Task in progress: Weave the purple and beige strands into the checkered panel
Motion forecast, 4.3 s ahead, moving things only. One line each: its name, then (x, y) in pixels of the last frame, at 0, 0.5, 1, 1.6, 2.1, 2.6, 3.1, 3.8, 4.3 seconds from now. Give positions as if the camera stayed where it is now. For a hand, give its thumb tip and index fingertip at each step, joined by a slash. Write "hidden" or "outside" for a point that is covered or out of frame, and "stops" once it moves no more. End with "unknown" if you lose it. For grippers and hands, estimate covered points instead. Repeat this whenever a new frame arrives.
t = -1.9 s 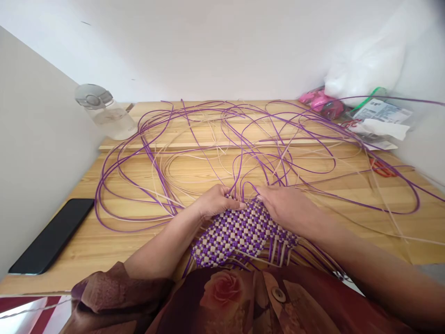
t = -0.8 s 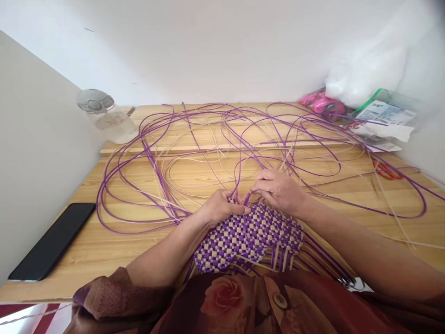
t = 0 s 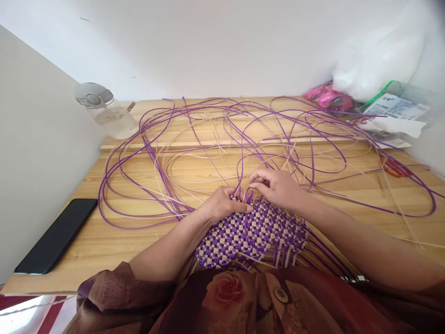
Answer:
long purple strand: (249, 200) (251, 208) (249, 211) (247, 212) (256, 204) (249, 200) (254, 201) (260, 205) (254, 198)
right hand: (252, 184)/(249, 184) (261, 211)/(263, 219) (255, 209)/(262, 219) (256, 223)/(260, 210) (270, 198)/(261, 198) (251, 195)/(248, 196) (262, 194)/(259, 199) (277, 214)/(277, 219) (256, 199)/(259, 199)

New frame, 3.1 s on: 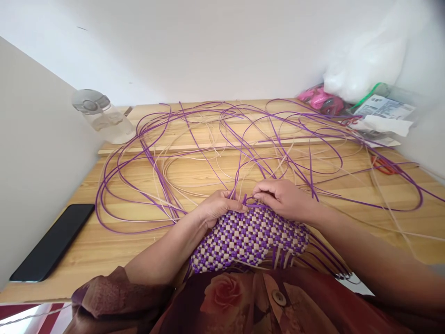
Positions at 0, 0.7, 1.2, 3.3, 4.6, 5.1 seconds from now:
purple and beige checkered woven panel: (247, 238) (245, 239) (245, 239) (245, 239) (237, 238) (237, 238)
long purple strand: (250, 201) (255, 206) (249, 199) (239, 174) (242, 207) (243, 216)
left hand: (250, 211)/(246, 207) (250, 211)/(244, 207) (250, 211)/(245, 207) (250, 212)/(243, 208) (245, 205)/(246, 206) (246, 202)/(241, 206)
right hand: (257, 195)/(255, 200) (272, 214)/(272, 218) (252, 199)/(255, 199) (235, 162)/(251, 164) (248, 221)/(243, 218) (251, 232)/(251, 232)

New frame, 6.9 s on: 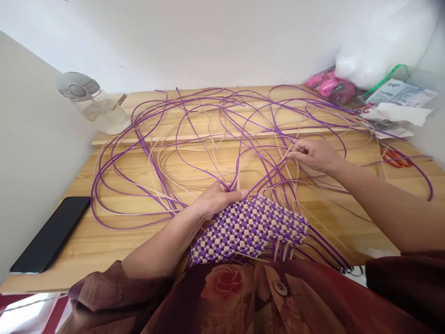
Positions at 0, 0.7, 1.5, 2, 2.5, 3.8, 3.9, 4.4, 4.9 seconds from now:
long purple strand: (275, 169) (285, 153) (261, 189) (293, 164) (336, 131) hidden hidden hidden hidden
left hand: (251, 192)/(247, 200) (248, 185)/(244, 203) (248, 202)/(246, 206) (249, 201)/(246, 206) (244, 206)/(245, 208) (241, 197)/(243, 195) (241, 197)/(244, 194) (246, 195)/(242, 197) (246, 198)/(241, 197)
right hand: (290, 155)/(298, 157) (316, 137)/(312, 121) (268, 192)/(271, 192) unknown

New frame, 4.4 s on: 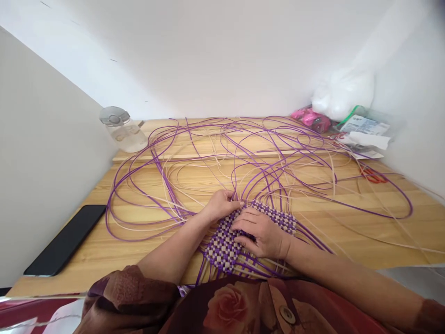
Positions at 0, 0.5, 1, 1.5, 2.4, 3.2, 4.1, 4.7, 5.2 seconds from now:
long beige strand: hidden (243, 193) (249, 194) (249, 197) (248, 214) (245, 200) (244, 216) stops
right hand: (238, 240)/(232, 233) (245, 196)/(243, 200) (257, 188)/(249, 186) (259, 198)/(254, 200) (251, 216)/(246, 197) (250, 189)/(239, 192) (249, 193)/(251, 198) (251, 202)/(254, 211) (252, 207)/(259, 215)

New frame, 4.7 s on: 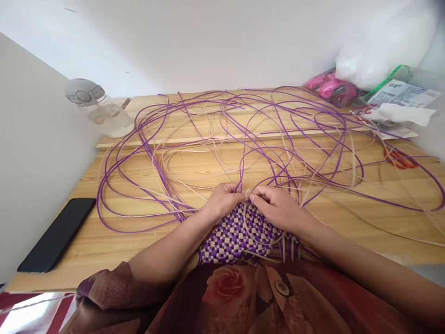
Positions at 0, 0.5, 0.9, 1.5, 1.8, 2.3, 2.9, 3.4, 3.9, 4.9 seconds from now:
long beige strand: (245, 209) (246, 210) (243, 214) (245, 210) (247, 201) (256, 184) (253, 192) (254, 190) (248, 194) (246, 196)
long purple strand: hidden hidden hidden hidden hidden (261, 196) (259, 195) (261, 199) (251, 191) (249, 193)
right hand: (252, 195)/(256, 205) (254, 201)/(262, 210) (254, 231)/(258, 225) (260, 219)/(255, 224) (254, 193)/(253, 195) (266, 198)/(265, 197) (269, 197)/(264, 203) (272, 205)/(268, 210) (251, 192)/(247, 186) (251, 194)/(244, 189)

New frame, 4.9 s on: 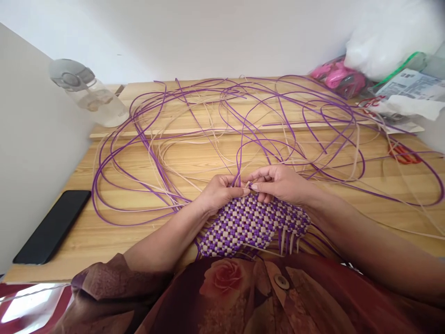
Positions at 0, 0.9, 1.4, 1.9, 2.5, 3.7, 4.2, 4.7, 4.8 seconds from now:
long beige strand: (247, 189) (246, 189) (244, 190) hidden hidden (246, 199) (246, 204) stops
long purple strand: (250, 186) hidden hidden hidden (223, 155) (207, 154) (214, 153) (219, 153) (221, 153)
left hand: (253, 191)/(247, 192) (251, 192)/(248, 191) (250, 191)/(244, 192) (253, 195)/(250, 192) (250, 189)/(246, 182) (250, 185)/(247, 193) (251, 191)/(241, 198) (251, 192)/(244, 198) (252, 192)/(245, 198)

